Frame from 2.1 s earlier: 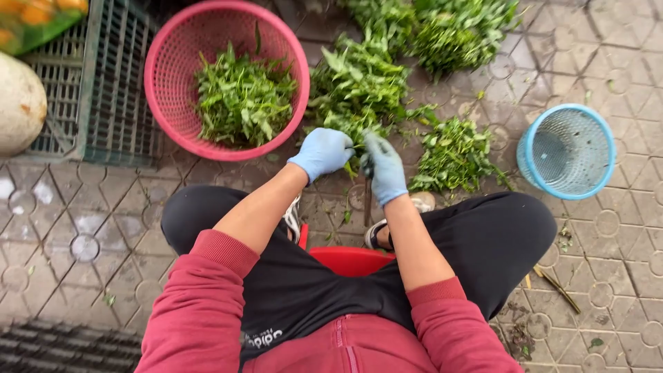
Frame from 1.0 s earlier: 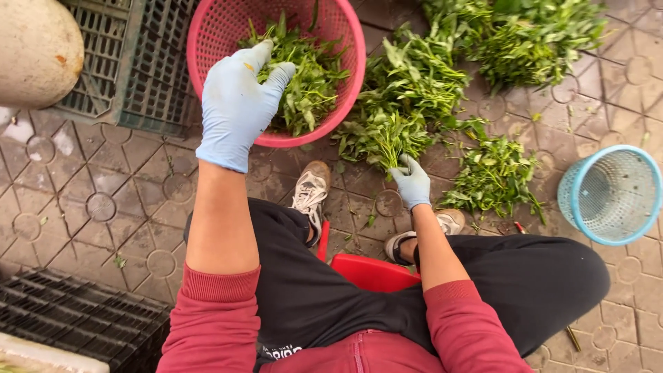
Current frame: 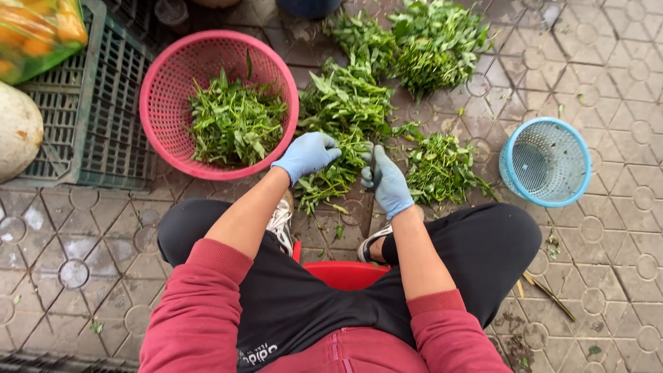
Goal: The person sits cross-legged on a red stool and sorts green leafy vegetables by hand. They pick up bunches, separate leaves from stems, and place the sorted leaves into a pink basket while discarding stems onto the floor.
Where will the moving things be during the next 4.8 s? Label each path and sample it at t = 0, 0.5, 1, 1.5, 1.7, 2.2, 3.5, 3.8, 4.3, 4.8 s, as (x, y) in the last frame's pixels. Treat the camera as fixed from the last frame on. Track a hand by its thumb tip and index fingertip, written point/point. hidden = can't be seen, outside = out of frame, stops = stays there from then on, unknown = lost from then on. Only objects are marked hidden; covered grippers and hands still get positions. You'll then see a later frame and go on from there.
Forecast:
knife with dark handle: (373, 182) (380, 185) (386, 187) (393, 189) (363, 196) (383, 183) (362, 182) (371, 192) (348, 200) (347, 203)
leafy green sprig: hidden hidden (330, 192) (336, 157) (339, 158) (349, 165) hidden hidden hidden hidden
leafy green sprig: hidden hidden hidden hidden hidden hidden (330, 178) (340, 156) stops
left hand: (339, 155)/(335, 159) (248, 121)/(207, 90) (285, 147)/(273, 131) (320, 157)/(318, 156) (331, 158)/(327, 157) (352, 172)/(351, 172) (321, 172)/(322, 163) (327, 159)/(325, 159) (329, 160)/(328, 160) (337, 161)/(335, 159)
right hand: (378, 144)/(365, 145) (354, 172)/(354, 170) (350, 191)/(352, 193) (380, 148)/(381, 148) (365, 153)/(352, 152) (412, 148)/(394, 146) (344, 185)/(344, 180) (366, 146)/(357, 157) (344, 150)/(342, 155) (343, 150)/(346, 157)

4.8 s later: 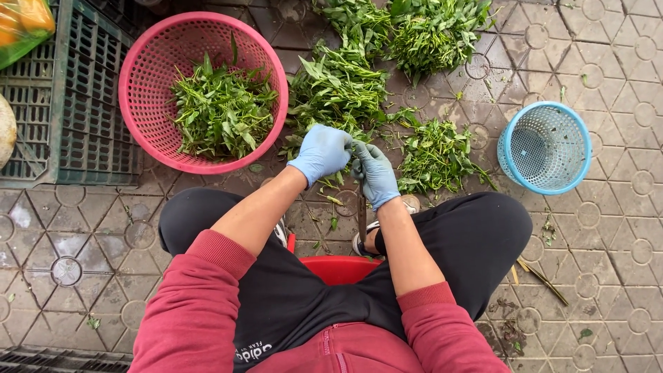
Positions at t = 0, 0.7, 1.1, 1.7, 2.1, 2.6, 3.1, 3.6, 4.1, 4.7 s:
knife with dark handle: (362, 199) (371, 184) (375, 183) (381, 180) (383, 186) (367, 183) (405, 171) (362, 170) (351, 163) (381, 136)
leafy green sprig: hidden hidden (335, 178) (338, 160) (350, 142) (348, 141) hidden hidden hidden hidden
leafy green sprig: hidden hidden hidden hidden hidden hidden hidden hidden (340, 166) (340, 138)
left hand: (350, 152)/(347, 151) (249, 123)/(218, 125) (282, 168)/(267, 129) (327, 148)/(327, 143) (336, 144)/(331, 139) (340, 148)/(333, 144) (252, 101)/(211, 64) (281, 154)/(271, 123) (288, 158)/(280, 130) (328, 140)/(328, 129)
right hand: (357, 141)/(360, 149) (387, 129)/(366, 133) (338, 194)/(343, 192) (355, 164)/(356, 160) (400, 132)/(370, 141) (365, 136)/(361, 130) (442, 121)/(401, 135) (349, 182)/(357, 170) (348, 180)/(353, 178) (363, 139)/(364, 136)

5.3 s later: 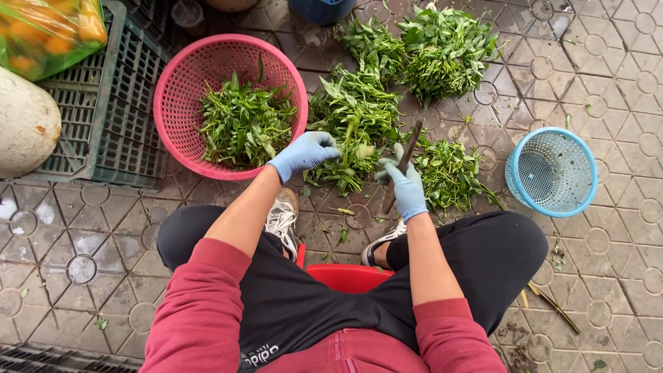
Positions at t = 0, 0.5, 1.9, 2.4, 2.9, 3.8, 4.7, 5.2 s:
knife with dark handle: (403, 166) (376, 178) (403, 182) (371, 202) (384, 176) (389, 173) stops
leafy green sprig: (350, 150) (348, 166) hidden hidden hidden hidden hidden hidden
leafy green sprig: hidden hidden hidden hidden hidden hidden (339, 166) (361, 145)
left hand: (336, 155)/(337, 154) (334, 174)/(337, 175) (313, 123)/(318, 125) (254, 141)/(234, 119) (325, 146)/(320, 141) (318, 160)/(322, 157) (243, 95)/(226, 79) (347, 148)/(349, 151)
right hand: (384, 161)/(390, 149) (360, 159)/(358, 165) (443, 150)/(423, 155) (359, 198)/(364, 198) (366, 168)/(369, 166) (403, 142)/(392, 149) (345, 182)/(350, 181) (363, 163)/(368, 153)

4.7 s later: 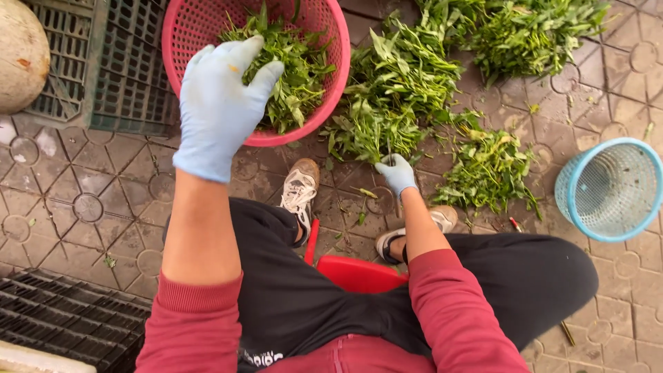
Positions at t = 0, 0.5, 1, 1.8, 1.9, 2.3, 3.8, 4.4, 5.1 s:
knife with dark handle: (436, 172) (438, 172) (421, 192) (411, 162) (426, 212) (402, 167) (444, 167) (391, 171) (405, 159)
leafy green sprig: (373, 145) (411, 137) (395, 140) hidden hidden hidden hidden hidden hidden
leafy green sprig: hidden hidden hidden (368, 182) (368, 182) (367, 174) (389, 166) hidden hidden
left hand: (278, 66)/(257, 37) (394, 139)/(395, 142) (377, 132)/(371, 129) (296, 85)/(257, 36) (322, 116)/(292, 83) (351, 141)/(343, 108) (393, 137)/(388, 133) (316, 99)/(303, 64) (356, 97)/(356, 75)
right hand: (377, 165)/(382, 164) (408, 159)/(416, 146) (442, 147)/(422, 139) (411, 173)/(411, 175) (395, 192)/(401, 188) (395, 179)/(398, 175) (440, 142)/(435, 140) (392, 177)/(389, 173) (395, 167)/(398, 167)

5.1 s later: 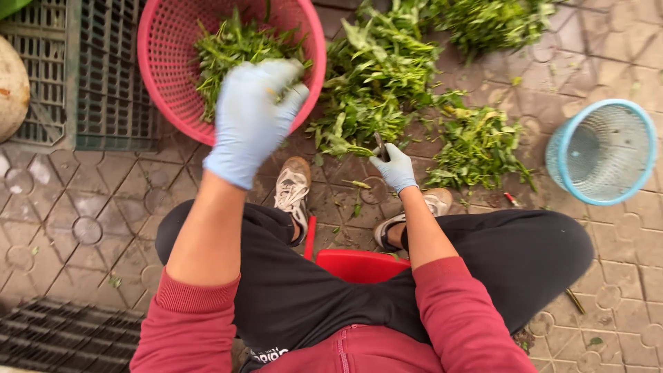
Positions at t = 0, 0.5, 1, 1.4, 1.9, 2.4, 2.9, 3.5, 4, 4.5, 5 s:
knife with dark handle: (381, 148) (418, 167) (386, 169) (403, 174) (394, 152) (409, 160) (434, 158) (410, 168) (401, 162) (422, 167) (383, 179)
leafy green sprig: (354, 148) (384, 120) (375, 117) (250, 76) hidden hidden hidden hidden hidden hidden hidden
leafy green sprig: hidden hidden hidden hidden hidden (378, 138) (388, 129) (388, 127) (393, 115) (298, 54) hidden
left hand: (305, 87)/(301, 64) (363, 127)/(360, 123) (362, 135)/(359, 132) (265, 85)/(236, 66) (296, 152)/(287, 116) (332, 129)/(329, 99) (376, 134)/(375, 131) (368, 138)/(369, 134) (386, 120)/(383, 119) (301, 66)/(285, 54) (281, 93)/(257, 57)
right hand: (372, 158)/(375, 157) (443, 117)/(414, 114) (390, 118)/(389, 114) (432, 141)/(420, 144) (376, 150)/(385, 148) (391, 145)/(395, 143) (435, 122)/(425, 126) (424, 113)/(416, 118) (416, 118)/(411, 117) (456, 140)/(443, 150) (361, 171)/(355, 158)

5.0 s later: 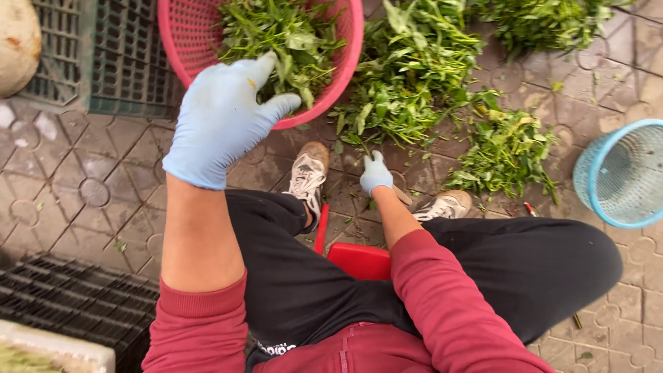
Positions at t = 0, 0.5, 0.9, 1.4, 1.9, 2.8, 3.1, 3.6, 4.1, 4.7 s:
knife with dark handle: (392, 186) (424, 163) (431, 179) (412, 167) (384, 177) (423, 175) (417, 164) (390, 186) (429, 167) (408, 158)
leafy green sprig: hidden (395, 140) (393, 128) (357, 113) hidden hidden hidden hidden hidden hidden
leafy green sprig: hidden hidden hidden hidden hidden (393, 110) (347, 92) hidden hidden hidden
left hand: (292, 100)/(268, 53) (383, 154)/(394, 122) (384, 129)/(377, 124) (358, 122)/(358, 121) (305, 104)/(272, 82) (387, 114)/(378, 109) (376, 124)/(374, 128) (336, 149)/(324, 102) (411, 147)/(417, 122) (293, 109)/(275, 68)
right hand: (369, 175)/(364, 160) (393, 153)/(397, 145) (472, 142)/(423, 130) (466, 121)/(443, 119) (397, 143)/(399, 143) (449, 131)/(423, 125) (461, 117)/(446, 119) (411, 146)/(414, 155) (419, 138)/(420, 137) (406, 143)/(410, 136)

